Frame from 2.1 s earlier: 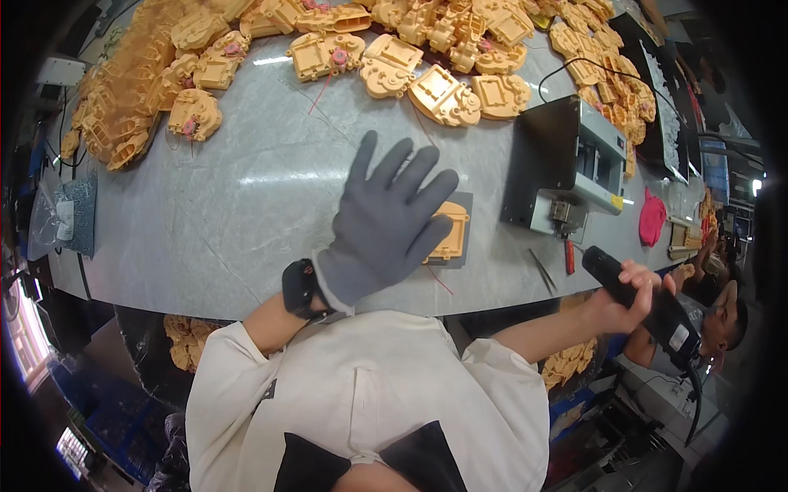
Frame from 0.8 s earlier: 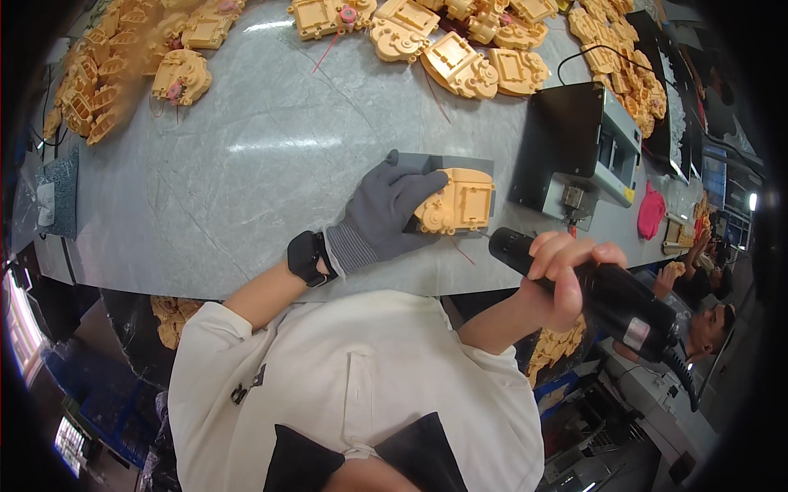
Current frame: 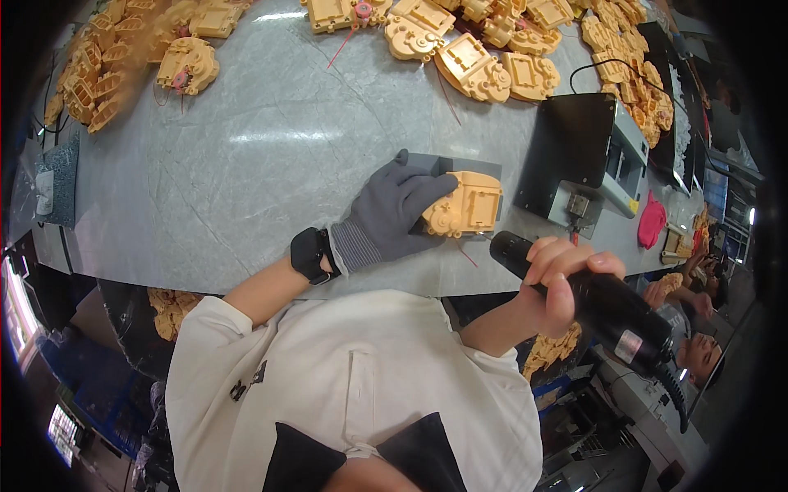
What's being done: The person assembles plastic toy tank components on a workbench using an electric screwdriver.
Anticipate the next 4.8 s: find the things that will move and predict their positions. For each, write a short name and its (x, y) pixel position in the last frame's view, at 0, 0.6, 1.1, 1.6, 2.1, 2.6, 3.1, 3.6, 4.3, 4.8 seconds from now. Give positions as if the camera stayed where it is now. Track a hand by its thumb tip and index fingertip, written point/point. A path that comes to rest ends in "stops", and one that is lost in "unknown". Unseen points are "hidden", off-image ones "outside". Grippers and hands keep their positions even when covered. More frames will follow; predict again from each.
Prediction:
black electric screwdriver: (589, 296) (585, 290) (609, 316) (646, 257) (580, 323) (547, 301) (531, 299) (539, 288) (661, 299) (627, 277)
right hand: (553, 282)/(604, 258) (546, 271)/(587, 256) (599, 315)/(641, 301) (647, 242)/(667, 233) (557, 326)/(609, 301) (512, 284)/(564, 253) (482, 277)/(539, 255) (487, 271)/(542, 250) (665, 276)/(686, 269) (620, 262)/(644, 251)

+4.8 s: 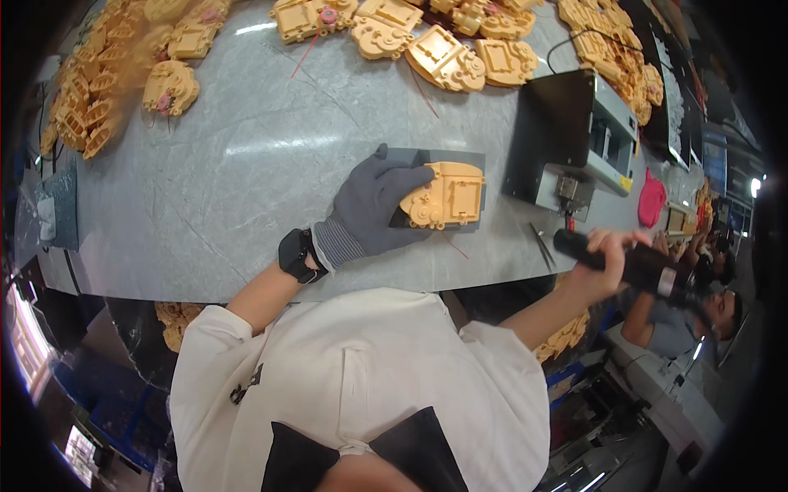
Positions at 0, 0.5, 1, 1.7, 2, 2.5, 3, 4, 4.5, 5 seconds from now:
black electric screwdriver: (624, 262) (578, 242) (559, 200) (559, 199) (553, 194) (546, 180) (599, 312) (586, 256) (570, 283) (521, 233)
yellow plastic tank housing: (313, 17) (313, 17) (313, 17) (313, 17) (313, 17) (313, 17) (313, 17) (313, 17) (318, 55) (327, 179)
left hand: (423, 228)/(431, 174) (427, 227)/(425, 164) (427, 226)/(425, 165) (429, 227)/(425, 163) (427, 228)/(425, 165) (428, 229)/(428, 164) (435, 206)/(415, 147) (151, 350)/(143, 359) (341, 86)/(342, 26) (332, 182)/(296, 134)
right hand: (616, 247)/(641, 234) (550, 229)/(616, 182) (514, 177)/(556, 122) (509, 172)/(556, 122) (493, 167)/(545, 127) (475, 157)/(531, 128) (623, 335)/(651, 313) (608, 249)/(622, 228) (570, 267)/(597, 248) (513, 215)/(540, 191)

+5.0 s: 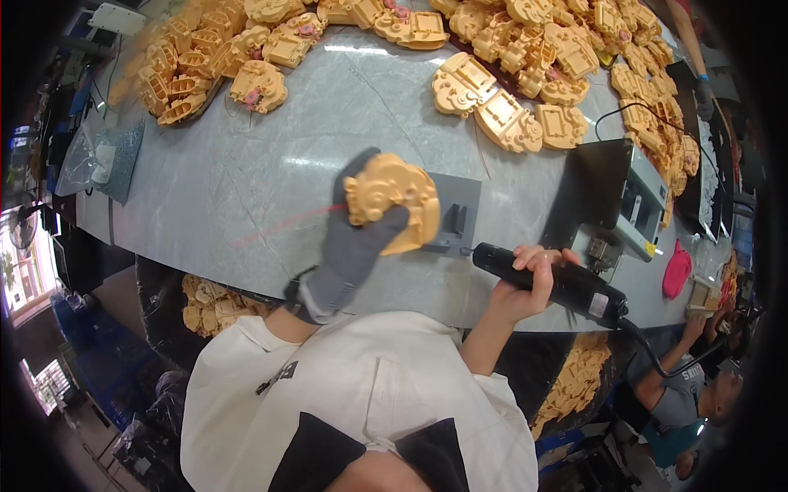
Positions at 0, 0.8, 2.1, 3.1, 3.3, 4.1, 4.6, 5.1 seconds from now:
black electric screwdriver: (550, 280) (554, 281) (549, 278) (657, 309) (632, 339) (663, 304) (659, 299) (634, 353)
yellow plastic tank housing: (393, 204) (438, 249) (428, 234) (455, 215) (469, 236) (475, 242) stops
gray assembly jig: (443, 215) (443, 215) (431, 226) (469, 211) (475, 228) (483, 235) stops
left hand: (400, 207)/(374, 160) (414, 258)/(461, 208) (417, 264)/(431, 205) (441, 247)/(454, 177) (448, 261)/(468, 195) (456, 269)/(473, 206) stops
right hand: (546, 263)/(571, 245) (543, 264)/(569, 247) (536, 259)/(560, 242) (650, 286)/(673, 282) (630, 315)/(656, 305) (659, 279)/(679, 276) (654, 274)/(673, 269) (629, 335)/(660, 320)

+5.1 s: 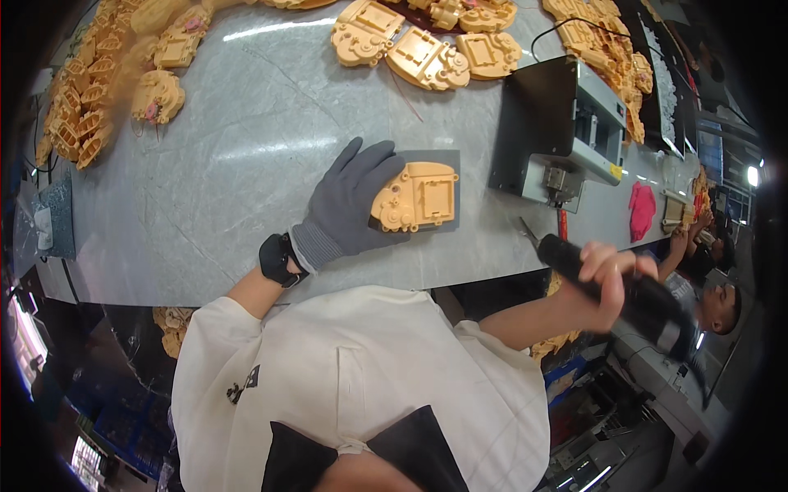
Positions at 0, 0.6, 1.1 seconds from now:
black electric screwdriver: (618, 292) (552, 277) (544, 277)
right hand: (609, 272)/(643, 251) (519, 267)/(569, 222) (501, 257)/(559, 225)

